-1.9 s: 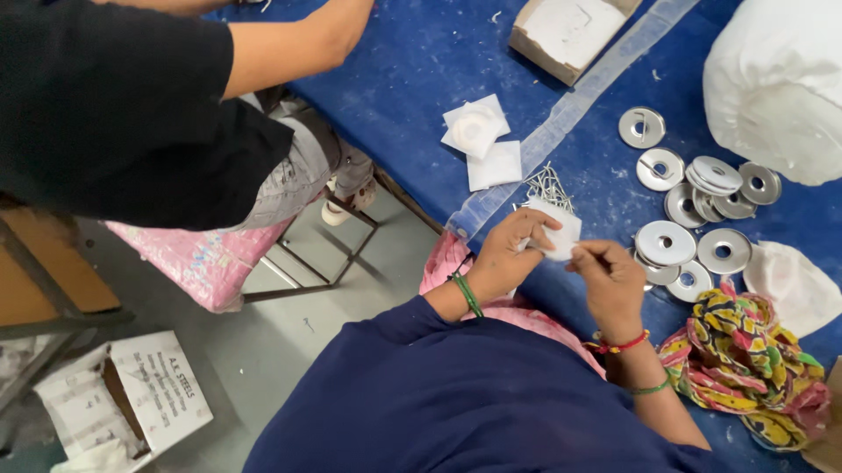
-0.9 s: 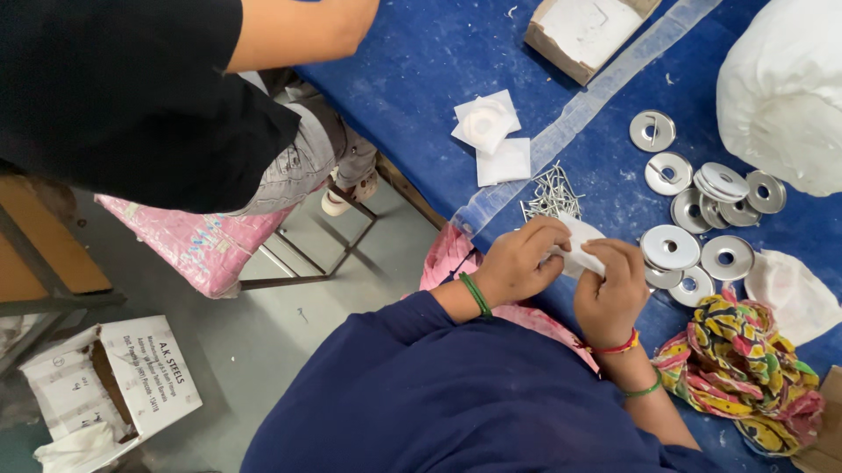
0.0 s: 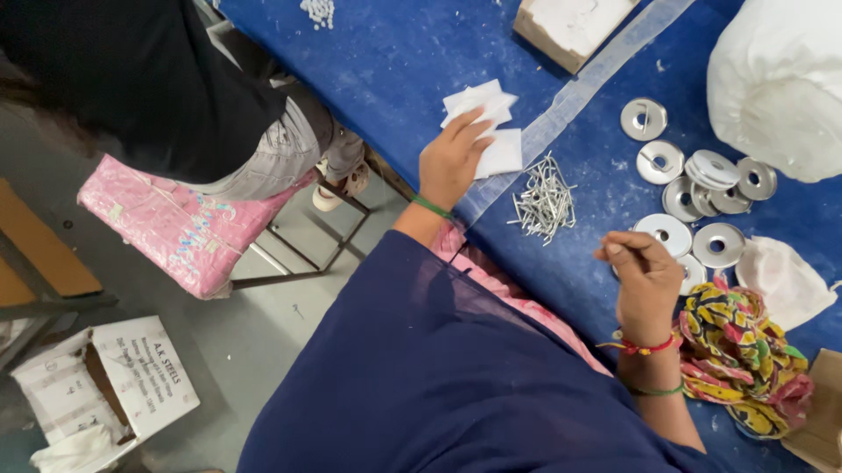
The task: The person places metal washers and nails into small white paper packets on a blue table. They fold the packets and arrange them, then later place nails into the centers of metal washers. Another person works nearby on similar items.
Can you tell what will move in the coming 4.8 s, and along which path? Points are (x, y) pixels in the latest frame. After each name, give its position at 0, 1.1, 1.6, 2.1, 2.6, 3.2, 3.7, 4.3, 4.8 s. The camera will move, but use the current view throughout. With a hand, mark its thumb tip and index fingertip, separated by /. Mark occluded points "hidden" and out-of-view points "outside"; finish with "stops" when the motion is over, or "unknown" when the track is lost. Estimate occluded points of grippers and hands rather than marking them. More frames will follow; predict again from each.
white paper packet: (483, 110) (505, 107) stops
white paper packet: hidden (549, 237) (600, 240) (595, 242) (574, 226) (581, 229) (563, 227) (572, 221) (552, 217)
left hand: (485, 144)/(488, 131) (584, 237)/(583, 212) (591, 237)/(590, 210) (576, 235)/(583, 218) (562, 215)/(557, 206) (564, 215)/(560, 213) (544, 197)/(532, 216) (557, 220)/(559, 212) (536, 211)/(535, 210)
right hand: (613, 248)/(611, 240) (570, 258)/(563, 254) (627, 240)/(641, 232) (608, 248)/(624, 225) (595, 234)/(597, 230) (592, 239)/(583, 238) (612, 243)/(621, 231) (614, 226)/(580, 237) (691, 170)/(691, 159)

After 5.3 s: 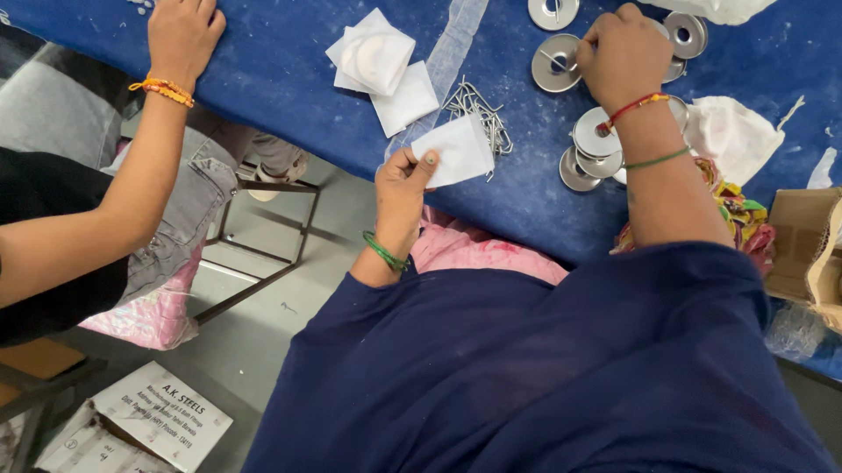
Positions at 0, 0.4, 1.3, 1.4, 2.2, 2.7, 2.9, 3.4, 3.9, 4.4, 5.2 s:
white paper packet: (454, 151) (457, 147) (434, 154) (438, 152) (451, 167) (460, 172) (462, 172) (487, 193) (495, 196) stops
metal washer with a bent nail: (558, 63) (514, 124) (469, 160) (471, 157) (462, 142) (464, 151) (464, 160) (487, 177) (500, 171) (489, 200) (494, 189)
left hand: (433, 154)/(434, 162) (439, 151)/(437, 159) (437, 144)/(444, 139) (445, 148)/(446, 140) (436, 148)/(440, 144) (447, 159)/(450, 145) (447, 167)/(453, 154) (473, 175)/(477, 167) (478, 173)/(477, 164) (482, 185)/(481, 179) (483, 182)/(490, 174)
right hand: (588, 47)/(596, 50) (538, 104)/(549, 107) (483, 132)/(486, 128) (484, 129)/(486, 125) (475, 157)/(460, 107) (487, 160)/(459, 123) (495, 161)/(461, 135) (517, 174)/(485, 138) (525, 172)/(518, 141) (523, 189)/(497, 173) (521, 176)/(517, 154)

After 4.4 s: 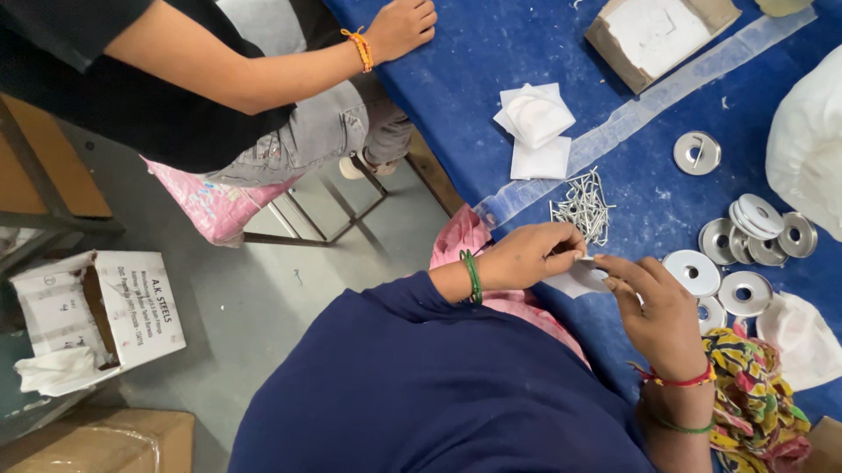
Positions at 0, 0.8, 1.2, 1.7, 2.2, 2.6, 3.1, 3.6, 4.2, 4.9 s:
white paper packet: (579, 277) (580, 273) (583, 276) (583, 262) (573, 253) (570, 258) (570, 255) (570, 253) (575, 259) (581, 253)
metal washer with a bent nail: (592, 272) (605, 266) (600, 266) (591, 262) (590, 246) (581, 249) hidden hidden hidden hidden
left hand: (577, 258)/(577, 254) (578, 256)/(585, 254) (575, 253)/(576, 249) (577, 244)/(575, 237) (572, 229)/(576, 232) (570, 228)/(571, 230) (569, 233)/(564, 237) (571, 240)/(578, 233) (563, 248)/(569, 243) (565, 241)/(571, 232)
right hand: (612, 282)/(600, 256) (618, 271)/(629, 251) (620, 270)/(625, 255) (611, 269)/(606, 253) (608, 252)/(621, 244) (598, 250)/(608, 244) (554, 265)/(548, 260) (593, 246)/(598, 237) (598, 257)/(599, 249) (606, 253)/(614, 242)

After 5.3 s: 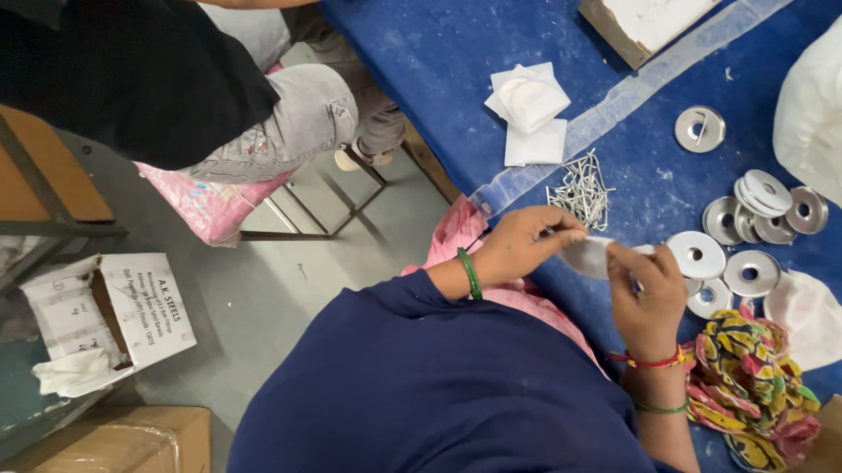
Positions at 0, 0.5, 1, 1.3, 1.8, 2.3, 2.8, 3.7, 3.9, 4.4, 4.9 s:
white paper packet: (589, 258) (585, 261) (575, 266) (573, 274) (575, 265) (578, 240) (579, 260) (573, 267) (574, 272) (581, 290) (584, 253)
left hand: (578, 238)/(583, 233) (580, 248)/(579, 243) (577, 244)/(575, 242) (577, 249)/(576, 249) (577, 246)/(575, 249) (566, 213)/(564, 218) (585, 243)/(586, 239) (586, 255)/(580, 252) (586, 259)/(579, 256) (586, 279)/(583, 274) (579, 251)/(582, 245)
right hand: (613, 259)/(613, 247) (599, 265)/(599, 260) (593, 268)/(592, 260) (586, 271)/(583, 262) (586, 263)/(585, 255) (606, 262)/(615, 237) (603, 255)/(606, 259) (592, 264)/(594, 251) (586, 263)/(590, 258) (604, 268)/(614, 262) (645, 266)/(650, 254)

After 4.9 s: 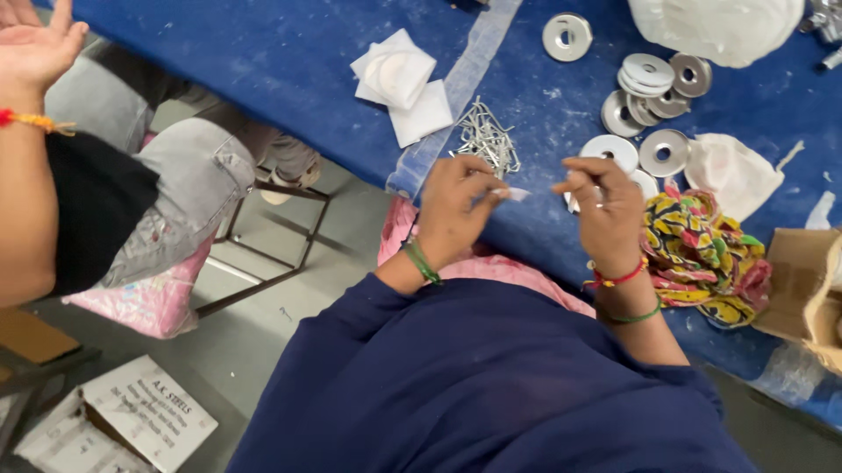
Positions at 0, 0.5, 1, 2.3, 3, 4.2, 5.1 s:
white paper packet: (507, 196) (510, 213) (502, 223) (477, 196) (435, 92) stops
left hand: (502, 196)/(501, 189) (508, 200)/(504, 192) (481, 201)/(479, 199) (461, 180)/(458, 176) (423, 139)/(406, 122) (506, 208)/(509, 201) (516, 180)/(514, 171)
right hand: (566, 179)/(566, 164) (529, 205)/(530, 201) (535, 210)/(537, 202) (516, 200)/(514, 197) (511, 197)/(511, 197) (700, 38)/(718, 17) (514, 228)/(521, 206)

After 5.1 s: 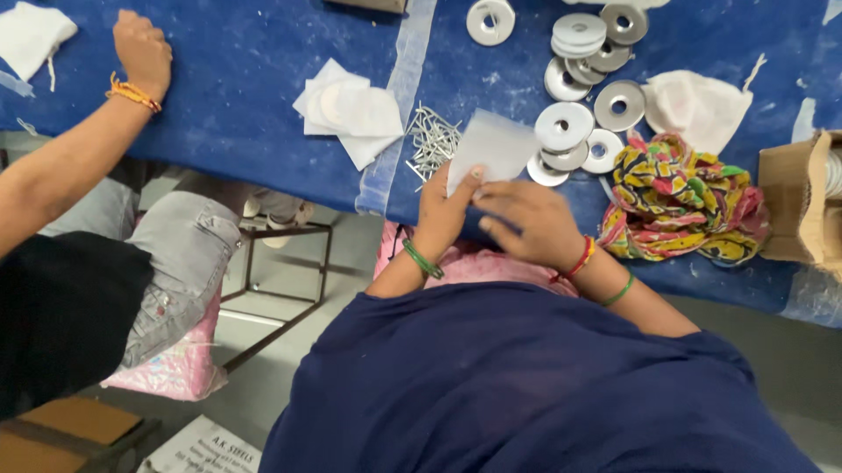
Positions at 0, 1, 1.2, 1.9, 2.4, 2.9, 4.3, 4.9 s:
white paper packet: (493, 150) (419, 163) (421, 167) (430, 159) (446, 172) (471, 201) (492, 192) (498, 193)
metal washer with a bent nail: (489, 21) (489, 21) (489, 21) (475, 138) (473, 154) hidden hidden hidden
left hand: (479, 172)/(478, 163) (382, 171)/(401, 163) (380, 174)/(401, 167) (396, 163)/(417, 168) (414, 168)/(428, 167) (453, 194)/(467, 173) (468, 206)/(473, 195) (479, 210)/(478, 196)
right hand: (486, 220)/(486, 197) (532, 124)/(536, 118) (514, 57)/(517, 46) (520, 156)/(505, 153) (513, 175)/(504, 172) (516, 196)/(502, 184) (507, 210)/(514, 200) (503, 214)/(485, 203)

